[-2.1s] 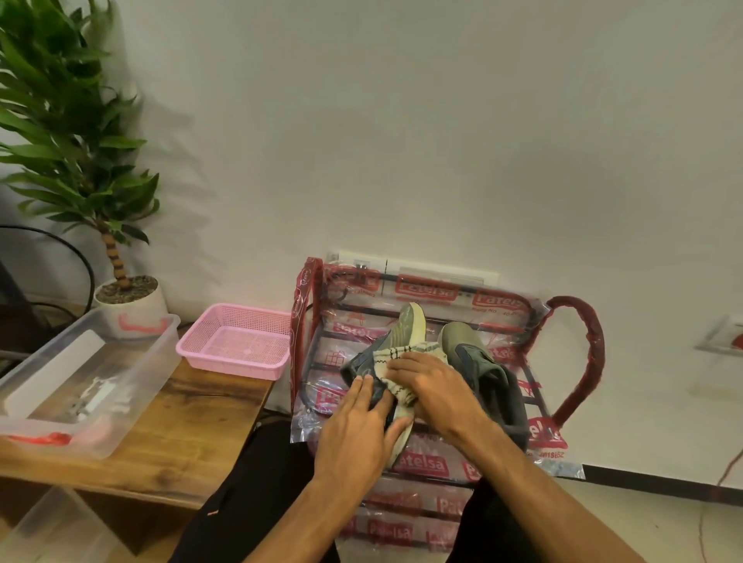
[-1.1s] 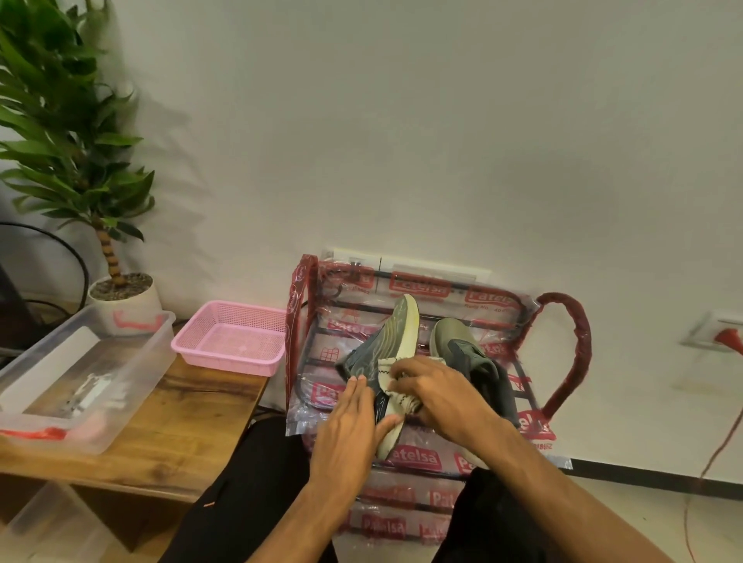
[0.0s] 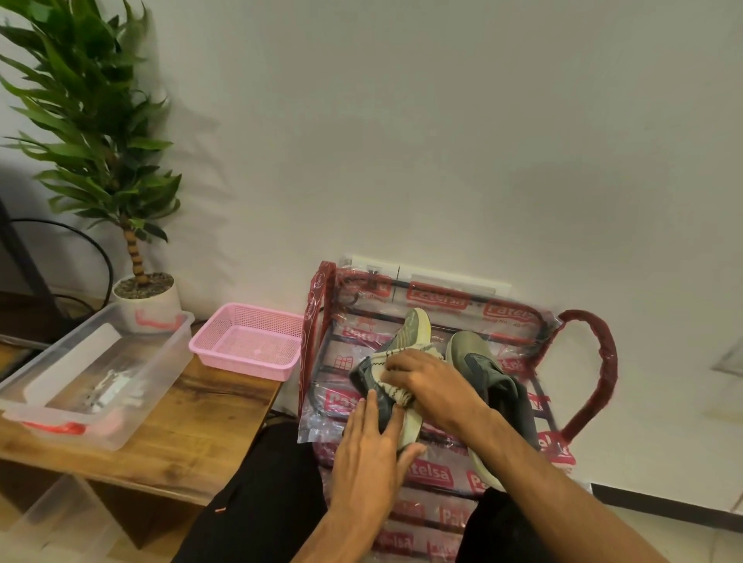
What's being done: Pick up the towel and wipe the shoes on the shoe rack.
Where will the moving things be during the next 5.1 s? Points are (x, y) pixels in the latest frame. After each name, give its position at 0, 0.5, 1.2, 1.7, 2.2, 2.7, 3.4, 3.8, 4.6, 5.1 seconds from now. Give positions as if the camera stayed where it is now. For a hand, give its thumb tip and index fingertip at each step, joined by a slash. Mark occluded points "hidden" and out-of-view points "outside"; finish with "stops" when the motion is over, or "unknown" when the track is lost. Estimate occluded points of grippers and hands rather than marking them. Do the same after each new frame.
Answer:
cream checked towel: (404, 371) (410, 356) (410, 361) (411, 363) (408, 374) (411, 362) (412, 361) (419, 362) (429, 369) (415, 385)
grey-green sneaker with cream sole: (394, 381) (395, 382) (398, 381) (398, 380) (402, 382) stops
left hand: (428, 441)/(401, 392) (428, 440)/(405, 395) (423, 437)/(406, 390) (422, 437)/(406, 388) (380, 392)/(367, 358) (388, 401)/(371, 366) (384, 403)/(368, 365) (388, 402)/(374, 364) (394, 383)/(390, 362) (385, 385)/(382, 364)
right hand: (407, 390)/(383, 373) (413, 376)/(393, 365) (409, 388)/(392, 373) (412, 397)/(395, 378) (420, 414)/(394, 387) (419, 402)/(399, 377) (400, 376)/(382, 362) (418, 377)/(398, 364) (424, 396)/(413, 384) (411, 422)/(398, 407)

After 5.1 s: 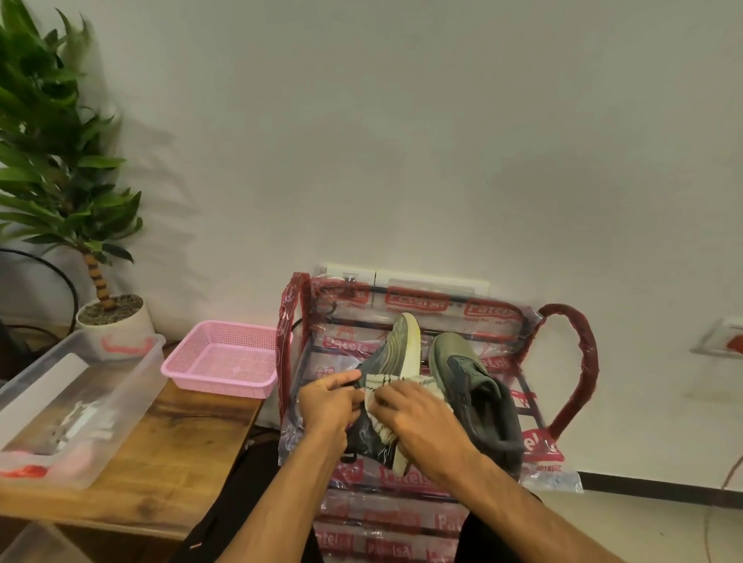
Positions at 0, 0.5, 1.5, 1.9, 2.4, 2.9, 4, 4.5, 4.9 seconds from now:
cream checked towel: (396, 395) (405, 380) (401, 353) (399, 374) (410, 354) (408, 349) (424, 343) (414, 359) (407, 368)
grey-green sneaker with cream sole: (385, 395) (387, 395) (393, 403) (390, 402) (400, 402) stops
left hand: (365, 397)/(361, 375) (369, 395)/(361, 372) (372, 397)/(369, 357) (370, 397)/(361, 358) (384, 397)/(375, 363) (382, 393)/(372, 357) (384, 362)/(377, 342) (380, 368)/(377, 339) (372, 374)/(367, 348)
right hand: (394, 434)/(379, 420) (396, 407)/(386, 397) (416, 387)/(392, 348) (414, 398)/(380, 370) (412, 376)/(396, 360) (410, 373)/(396, 364) (435, 364)/(409, 331) (431, 378)/(402, 359) (417, 383)/(394, 375)

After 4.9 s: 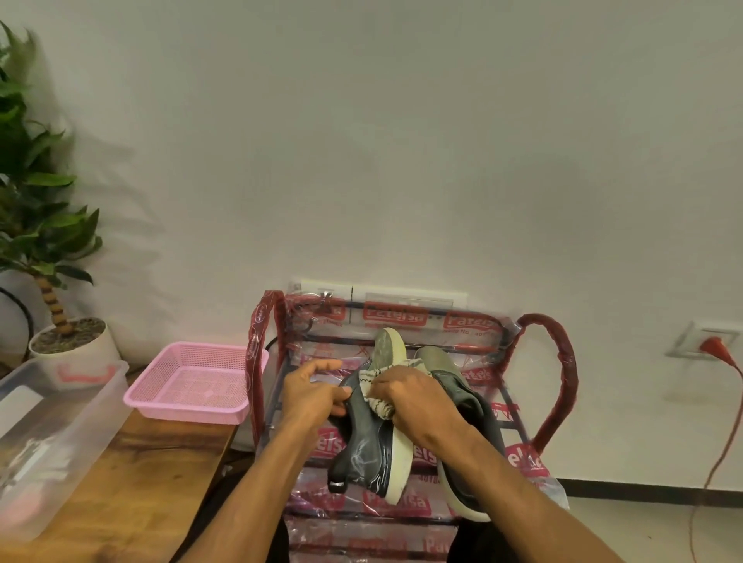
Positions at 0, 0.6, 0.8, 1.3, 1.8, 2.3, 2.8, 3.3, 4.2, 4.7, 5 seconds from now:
cream checked towel: (385, 387) (400, 372) (395, 376) (369, 385) (413, 344) (424, 343) (379, 370) (396, 362) (396, 377) (370, 379) (359, 376)
grey-green sneaker with cream sole: (375, 420) (366, 433) (367, 438) (368, 441) (373, 440) (373, 435) (352, 436) (358, 436) (365, 446) stops
left hand: (349, 396)/(343, 368) (339, 405)/(336, 380) (335, 417)/(338, 392) (355, 415)/(347, 370) (372, 407)/(355, 365) (361, 394)/(348, 359) (358, 387)/(348, 363) (360, 396)/(352, 379) (361, 415)/(373, 379) (359, 404)/(377, 376) (356, 401)/(371, 368)
right hand: (396, 403)/(373, 394) (410, 384)/(388, 368) (414, 396)/(383, 373) (385, 412)/(355, 394) (397, 369)/(387, 357) (418, 375)/(414, 349) (402, 400)/(374, 371) (403, 372)/(390, 360) (405, 388)/(398, 395) (385, 386)/(361, 374) (372, 377)/(356, 370)

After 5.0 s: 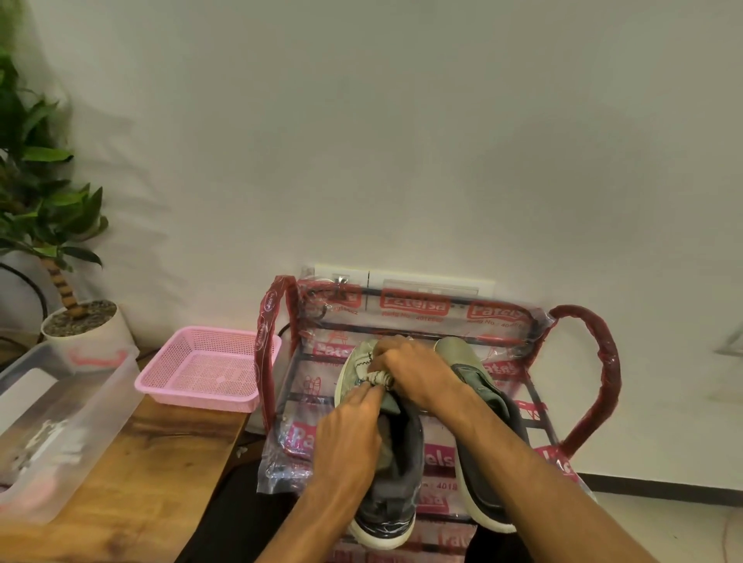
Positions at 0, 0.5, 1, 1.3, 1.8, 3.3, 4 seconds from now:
cream checked towel: (375, 368) (386, 367) (408, 355) (407, 386) (379, 367) (388, 373) (393, 365)
left hand: (372, 399)/(389, 363) (377, 406)/(390, 370) (372, 400)/(364, 359) (367, 401)/(363, 372) (366, 405)/(356, 375) (382, 455)/(382, 427) (378, 439)/(378, 418)
right hand: (389, 370)/(372, 362) (401, 373)/(380, 362) (425, 358)/(406, 354) (429, 389)/(422, 401) (397, 380)/(372, 369) (397, 373)/(383, 367) (402, 374)/(382, 357)

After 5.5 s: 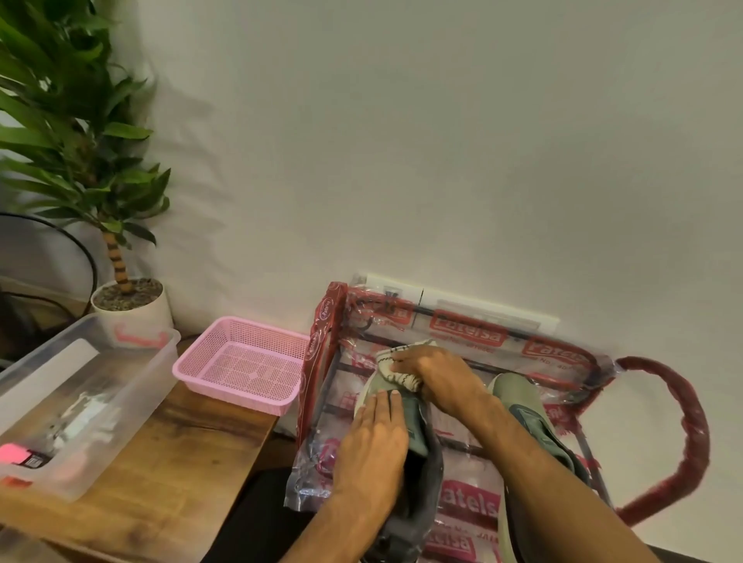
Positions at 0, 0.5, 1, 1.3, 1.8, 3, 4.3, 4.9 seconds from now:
cream checked towel: (401, 364) (388, 373) (397, 365) (394, 366) (393, 368) (410, 378) (411, 369) (413, 357)
left hand: (387, 440)/(397, 376) (389, 448)/(395, 385) (393, 439)/(398, 386) (393, 447)/(399, 394) (398, 453)/(404, 402) (402, 449)/(404, 392) (405, 445)/(407, 391) (403, 444)/(416, 394)
right hand: (408, 374)/(390, 357) (402, 394)/(376, 380) (393, 380)/(376, 366) (392, 381)/(376, 369) (399, 385)/(379, 372) (417, 388)/(389, 372) (416, 390)/(400, 378) (422, 376)/(411, 345)

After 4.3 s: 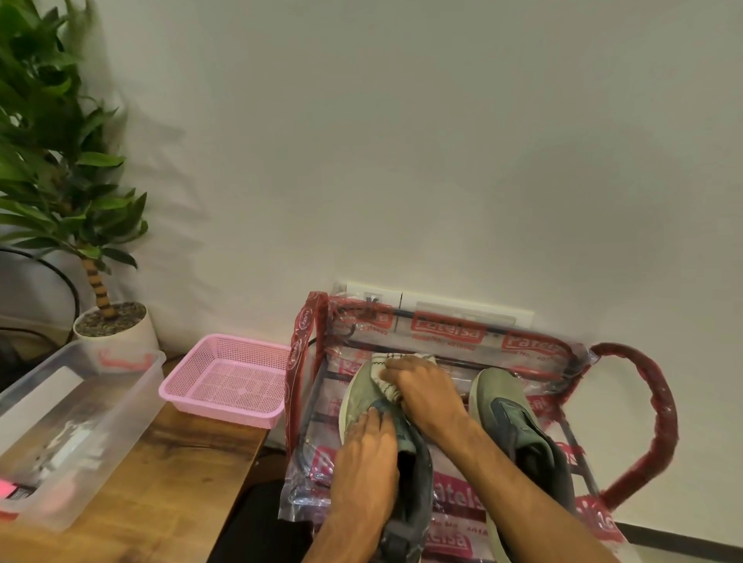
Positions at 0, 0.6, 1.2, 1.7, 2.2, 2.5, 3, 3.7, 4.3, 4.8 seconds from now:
cream checked towel: (395, 371) (396, 359) (396, 371) (405, 394) (400, 374) (397, 375) (400, 380) (389, 381) (395, 374) (382, 385)
left hand: (392, 446)/(391, 393) (390, 445)/(400, 394) (384, 439)/(396, 394) (382, 438)/(397, 392) (396, 440)/(418, 404) (420, 449)/(424, 404) (419, 442)/(431, 418) (418, 442)/(427, 421) stops
right hand: (401, 391)/(385, 380) (406, 377)/(393, 348) (413, 387)/(390, 359) (410, 402)/(407, 406) (416, 391)/(394, 366) (410, 392)/(395, 367) (419, 400)/(397, 380) (402, 394)/(381, 379) (399, 377)/(383, 367) (388, 397)/(369, 388)

